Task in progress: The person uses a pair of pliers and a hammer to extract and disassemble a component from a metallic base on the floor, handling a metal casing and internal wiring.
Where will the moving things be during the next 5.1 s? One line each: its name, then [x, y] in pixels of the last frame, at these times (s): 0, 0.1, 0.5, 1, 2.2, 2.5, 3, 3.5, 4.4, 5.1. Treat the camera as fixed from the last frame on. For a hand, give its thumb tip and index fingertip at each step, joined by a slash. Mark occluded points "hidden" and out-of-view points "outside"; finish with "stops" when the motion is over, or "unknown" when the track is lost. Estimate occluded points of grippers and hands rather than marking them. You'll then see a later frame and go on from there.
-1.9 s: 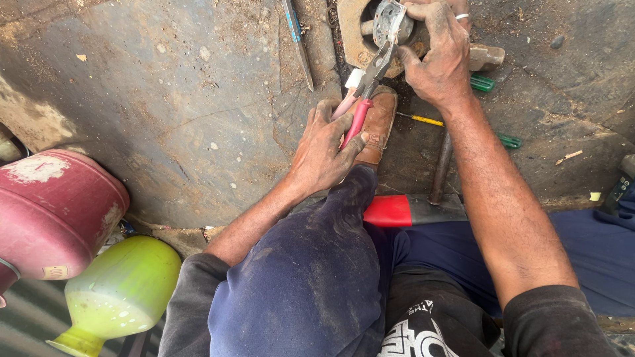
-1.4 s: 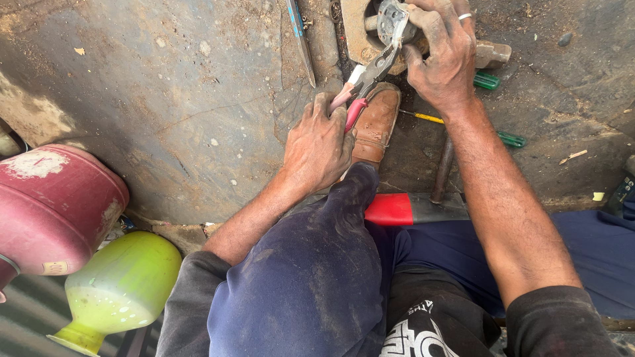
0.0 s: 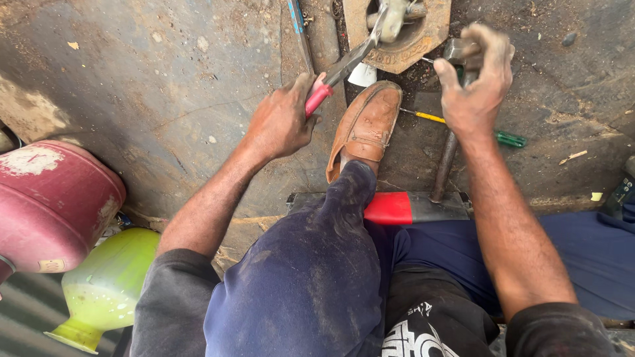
red-handled pliers: [330, 79] [333, 74] [334, 61] [346, 54] [337, 40] [338, 46] [342, 43] [343, 45] [337, 39] [332, 35]
metal-handled hammer: [452, 139] [452, 139] [452, 139] [452, 139] outside [453, 73] [500, 76] [566, 55] [493, 82] outside
small grey metal casing component: [391, 18] [394, 16] [400, 13] [401, 14] outside [390, 3] [398, 5] stops
left hand: [317, 121]/[309, 80] [317, 116]/[310, 82] [306, 100]/[316, 70] [323, 91]/[319, 60] [306, 82]/[305, 52] [320, 75]/[311, 49] [323, 70]/[305, 55] [332, 68]/[306, 50] [321, 66]/[305, 40] [308, 72]/[300, 37]
right hand: [438, 58]/[468, 31] [433, 64]/[463, 36] [397, 30]/outside [410, 26]/[415, 6] [571, 149]/[634, 99] [440, 79]/[457, 69] [450, 78]/[466, 72] [461, 71]/[482, 66] [485, 99]/[491, 112] [561, 135]/[557, 111]

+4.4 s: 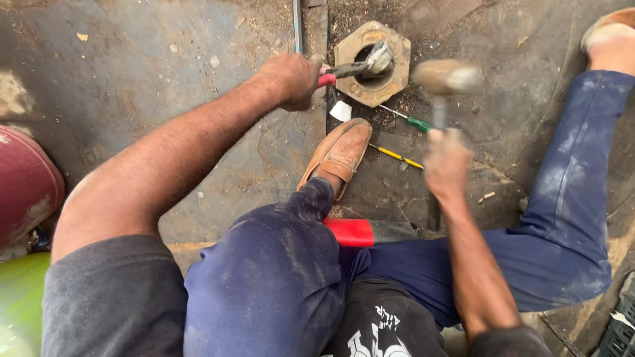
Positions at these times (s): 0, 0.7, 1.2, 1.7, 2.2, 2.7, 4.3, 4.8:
red-handled pliers: [331, 74] [328, 71] [325, 71] [327, 70] [329, 66] [322, 71] hidden [312, 51]
metal-handled hammer: [440, 117] [525, 132] [438, 117] [404, 114] [446, 104] [590, 103] hidden [430, 132]
small grey metal casing component: [378, 59] [377, 58] [374, 61] [375, 63] [378, 59] [372, 64] hidden [368, 25]
left hand: [316, 90]/[306, 70] [304, 93]/[302, 67] [311, 85]/[298, 69] [304, 83]/[301, 72] [305, 84]/[300, 62] [315, 83]/[299, 63] unknown
right hand: [434, 131]/[437, 145] [484, 135]/[480, 128] [434, 130]/[440, 139] [403, 121]/[418, 121] [400, 107]/[422, 97] [471, 124]/[469, 107] [448, 324]/[469, 297] [455, 210]/[472, 203]

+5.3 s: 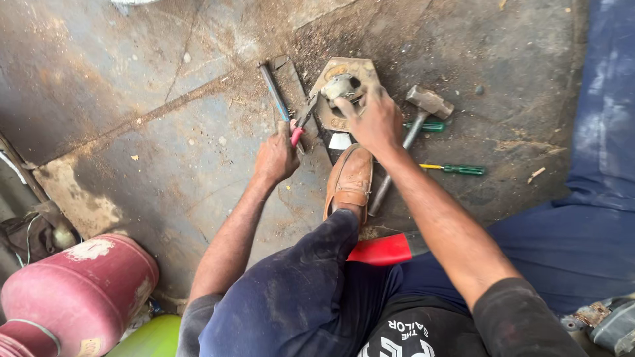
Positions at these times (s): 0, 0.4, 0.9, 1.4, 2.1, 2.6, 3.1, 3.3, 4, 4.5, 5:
red-handled pliers: [299, 126] [305, 127] [313, 125] [317, 125] [315, 124] [314, 122] [318, 123] [316, 126] [311, 123] stops
metal-handled hammer: [411, 137] [411, 137] [411, 137] [411, 137] [411, 137] [411, 137] [411, 137] [411, 137] [419, 140] [431, 137] [430, 103]
small grey metal casing component: [338, 88] [348, 87] [353, 89] [356, 89] [355, 89] [356, 90] [354, 92] [352, 92] [352, 81] stops
left hand: [298, 135]/[287, 132] [295, 149]/[294, 126] [299, 155]/[298, 113] [301, 154]/[303, 109] [311, 137]/[305, 110] [313, 131]/[305, 104] [312, 140]/[298, 118] [317, 138]/[298, 120] [305, 139]/[297, 133] stops
right hand: [341, 104]/[364, 93] [338, 98]/[359, 77] [350, 100]/[357, 77] [357, 100]/[356, 78] [364, 97]/[356, 77] [365, 98]/[357, 78] [367, 97]/[357, 79] [363, 98]/[355, 79] [411, 138]/[416, 133] [405, 152]/[421, 133] [422, 129]/[422, 120]

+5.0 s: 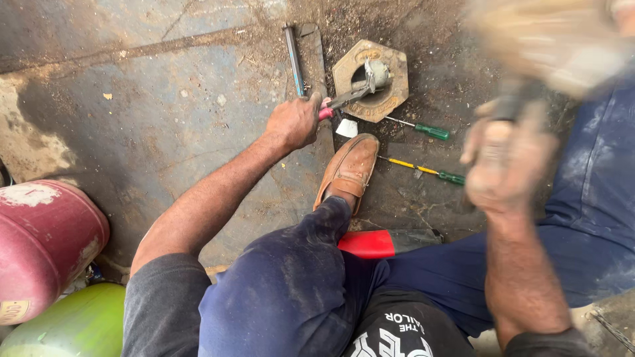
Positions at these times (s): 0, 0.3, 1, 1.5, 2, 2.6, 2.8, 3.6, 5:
red-handled pliers: [329, 107] [328, 108] [320, 108] [318, 109] [319, 106] [317, 103] [315, 104] [321, 105] [327, 105]
metal-handled hammer: [511, 101] [421, 112] [439, 117] [415, 120] [405, 129] [400, 126] [433, 130] [433, 160] [428, 146]
small grey metal casing component: [376, 74] [371, 81] [368, 81] [367, 84] [365, 83] [366, 81] [366, 80] [370, 83] [377, 79]
left hand: [323, 118]/[315, 105] [321, 115]/[312, 103] [315, 121]/[310, 107] [313, 118]/[312, 104] [308, 117]/[307, 105] [307, 113]/[305, 101] [307, 113]/[305, 104] [307, 121]/[305, 107] [322, 114]/[315, 113]
right hand: [481, 127]/[473, 120] [421, 122]/[432, 122] [440, 121]/[434, 132] [412, 122]/[419, 131] [406, 138]/[411, 134] [403, 129]/[410, 128] [428, 137]/[428, 153] [414, 164]/[426, 170] [377, 106]/[398, 70]

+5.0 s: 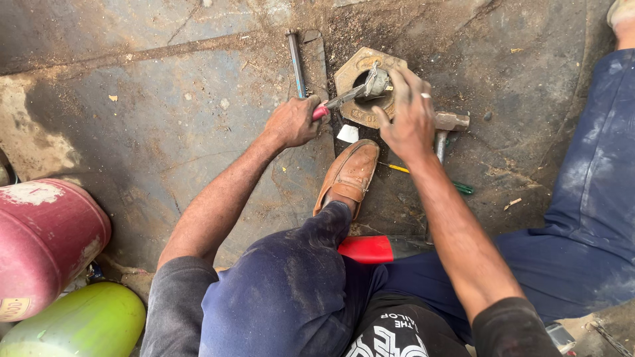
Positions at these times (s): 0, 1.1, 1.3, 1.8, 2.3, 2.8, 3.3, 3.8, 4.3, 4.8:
red-handled pliers: [325, 107] [332, 120] [331, 117] [330, 124] [327, 138] [327, 130] [331, 113] stops
metal-handled hammer: [440, 151] [440, 151] [440, 151] [440, 151] [440, 151] [440, 151] [442, 148] [394, 121] [408, 120] [464, 143]
small grey metal casing component: [376, 82] [388, 92] [390, 93] [396, 94] [378, 107] [364, 92] [373, 78] [364, 84] [369, 81] [371, 86]
left hand: [321, 116]/[314, 115] [325, 131]/[319, 118] [320, 129]/[316, 108] [331, 141]/[319, 122] [328, 144]/[321, 135] [329, 146]/[315, 141] [327, 132]/[319, 127] [322, 133]/[315, 130] [317, 133]/[310, 127] [310, 133]/[310, 127]
right hand: [375, 109]/[397, 75] [380, 113]/[385, 79] [386, 110]/[388, 78] [386, 115]/[396, 86] [376, 123]/[380, 92] [432, 160]/[452, 154] [431, 159]/[443, 155] [405, 132]/[419, 103] [409, 120]/[425, 113] [419, 125]/[436, 120]

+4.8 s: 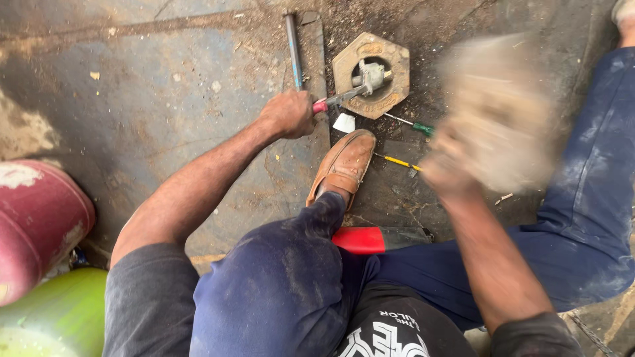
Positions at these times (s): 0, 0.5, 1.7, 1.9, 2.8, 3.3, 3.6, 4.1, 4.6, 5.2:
red-handled pliers: [325, 103] [324, 103] [328, 101] [331, 100] [334, 105] [330, 106] [329, 104] [323, 99] [316, 92] [291, 135]
metal-handled hammer: [481, 134] [516, 113] [386, 111] [368, 121] [425, 109] [430, 128] [412, 118] stops
small grey metal casing component: [372, 75] [369, 74] [374, 76] [373, 80] [376, 85] [371, 86] [366, 89] [376, 90] [369, 87] [375, 85]
left hand: [308, 122]/[308, 116] [309, 120]/[305, 112] [310, 112]/[301, 111] [312, 111]/[304, 108] [316, 113]/[309, 106] [324, 112]/[303, 105] [326, 113]/[302, 104] [320, 106]/[299, 98] [306, 95]/[302, 86] [290, 137]/[291, 132]
right hand: [423, 116]/[440, 111] [486, 141]/[492, 113] [424, 131]/[439, 126] [399, 124]/[418, 115] [435, 118]/[449, 130] [427, 139]/[447, 145] [373, 108]/[375, 76] [385, 103]/[382, 79] [379, 100]/[378, 75] [378, 101]/[380, 72]

